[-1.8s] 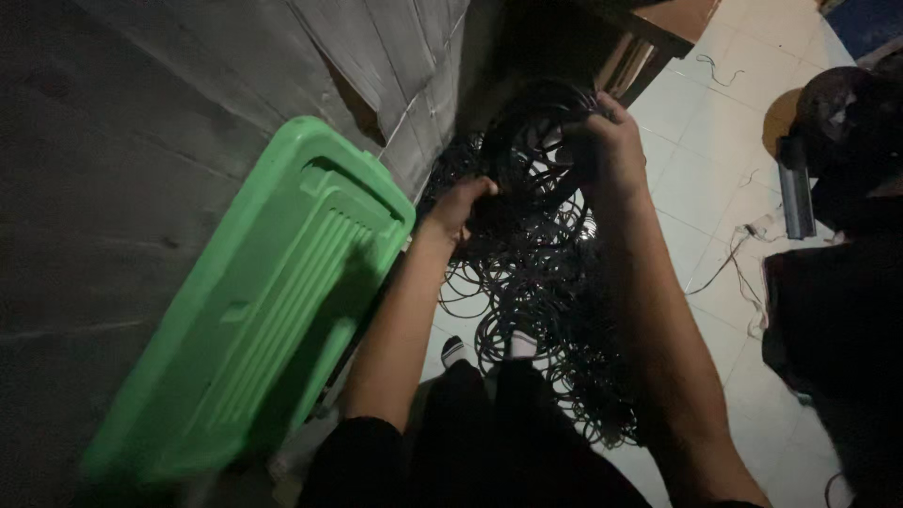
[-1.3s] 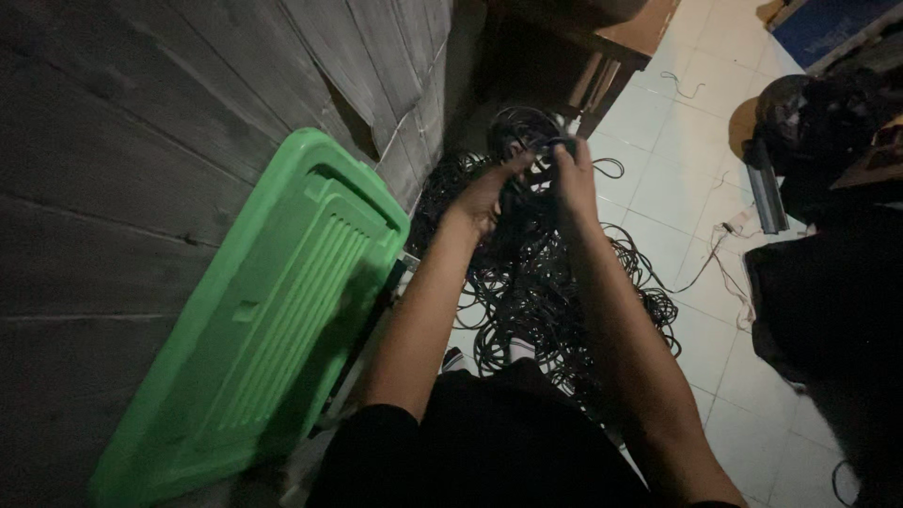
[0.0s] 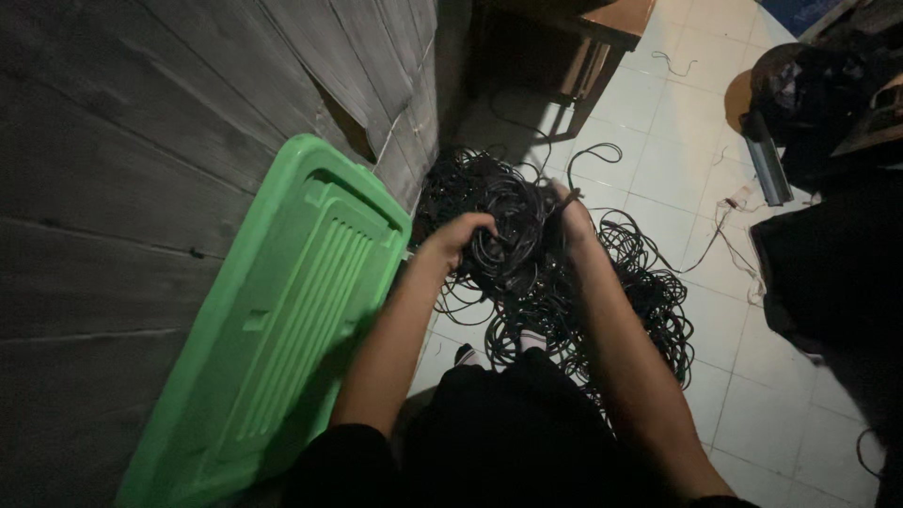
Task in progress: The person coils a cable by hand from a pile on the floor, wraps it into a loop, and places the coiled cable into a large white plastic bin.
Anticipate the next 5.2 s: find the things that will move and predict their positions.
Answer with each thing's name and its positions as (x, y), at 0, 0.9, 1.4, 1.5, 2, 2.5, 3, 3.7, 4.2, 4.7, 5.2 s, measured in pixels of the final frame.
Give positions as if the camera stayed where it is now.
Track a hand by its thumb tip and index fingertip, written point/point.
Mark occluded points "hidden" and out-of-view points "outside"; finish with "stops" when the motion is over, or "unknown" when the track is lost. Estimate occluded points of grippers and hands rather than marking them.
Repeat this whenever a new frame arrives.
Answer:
coiled black cable: (514, 234) (599, 241) (661, 225) (681, 206) (720, 188) (703, 152) outside outside outside outside outside
left hand: (494, 226)/(502, 235) (583, 184)/(572, 135) (631, 199)/(642, 200) (622, 184)/(642, 195) (658, 167)/(683, 181) (664, 148)/(669, 145) outside outside outside outside outside
right hand: (557, 179)/(540, 191) (623, 239)/(613, 224) (713, 222)/(706, 206) (729, 205)/(718, 199) (749, 194)/(743, 191) (740, 165)/(725, 161) (820, 45)/(828, 22) outside outside outside outside

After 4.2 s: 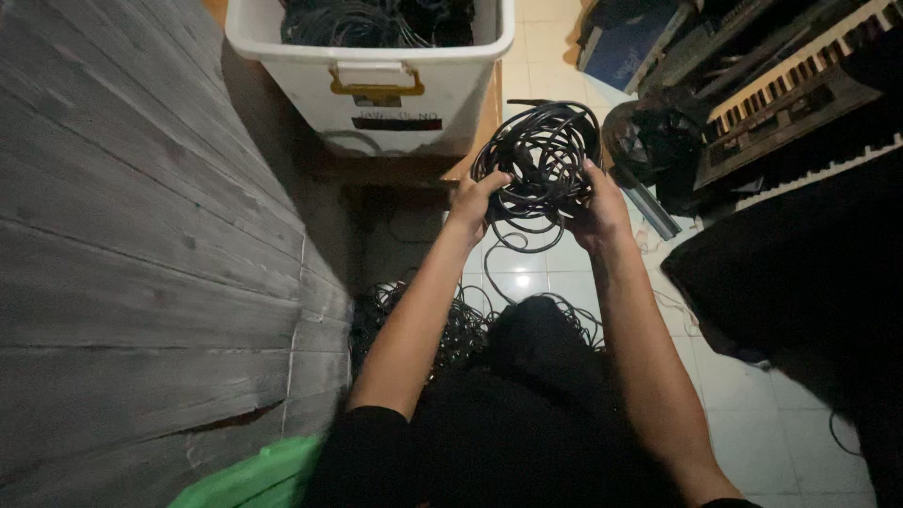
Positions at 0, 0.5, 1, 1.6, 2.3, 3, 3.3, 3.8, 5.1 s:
coiled black cable: (538, 164) (558, 104) (598, 46) outside outside outside outside outside outside
left hand: (507, 177)/(508, 162) (530, 110)/(532, 95) (573, 49)/(577, 40) outside outside outside outside outside outside
right hand: (589, 161)/(575, 162) (605, 98)/(591, 101) (646, 37)/(632, 39) outside outside outside outside outside outside

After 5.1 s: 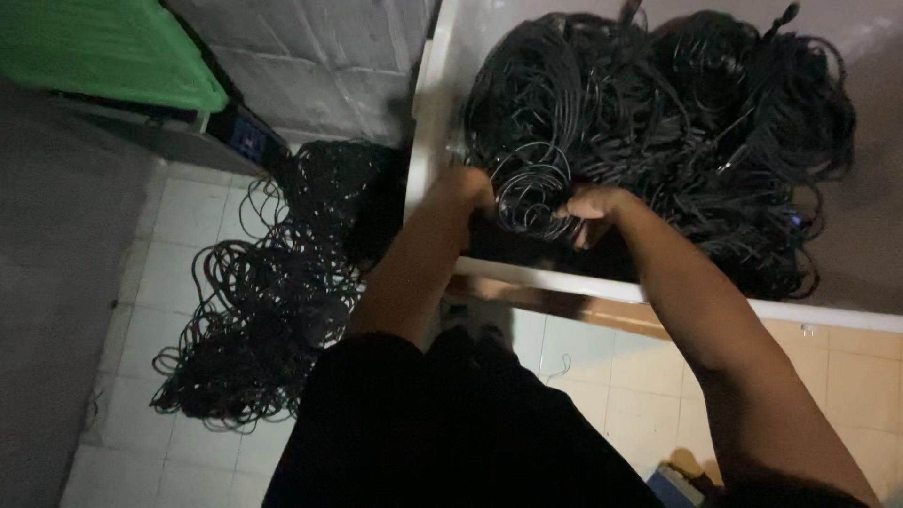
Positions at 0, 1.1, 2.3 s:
coiled black cable: (532, 195) (457, 226) hidden
left hand: (487, 213)/(482, 204) (434, 110)/(422, 80) outside
right hand: (556, 214)/(559, 227) (464, 110)/(459, 112) outside

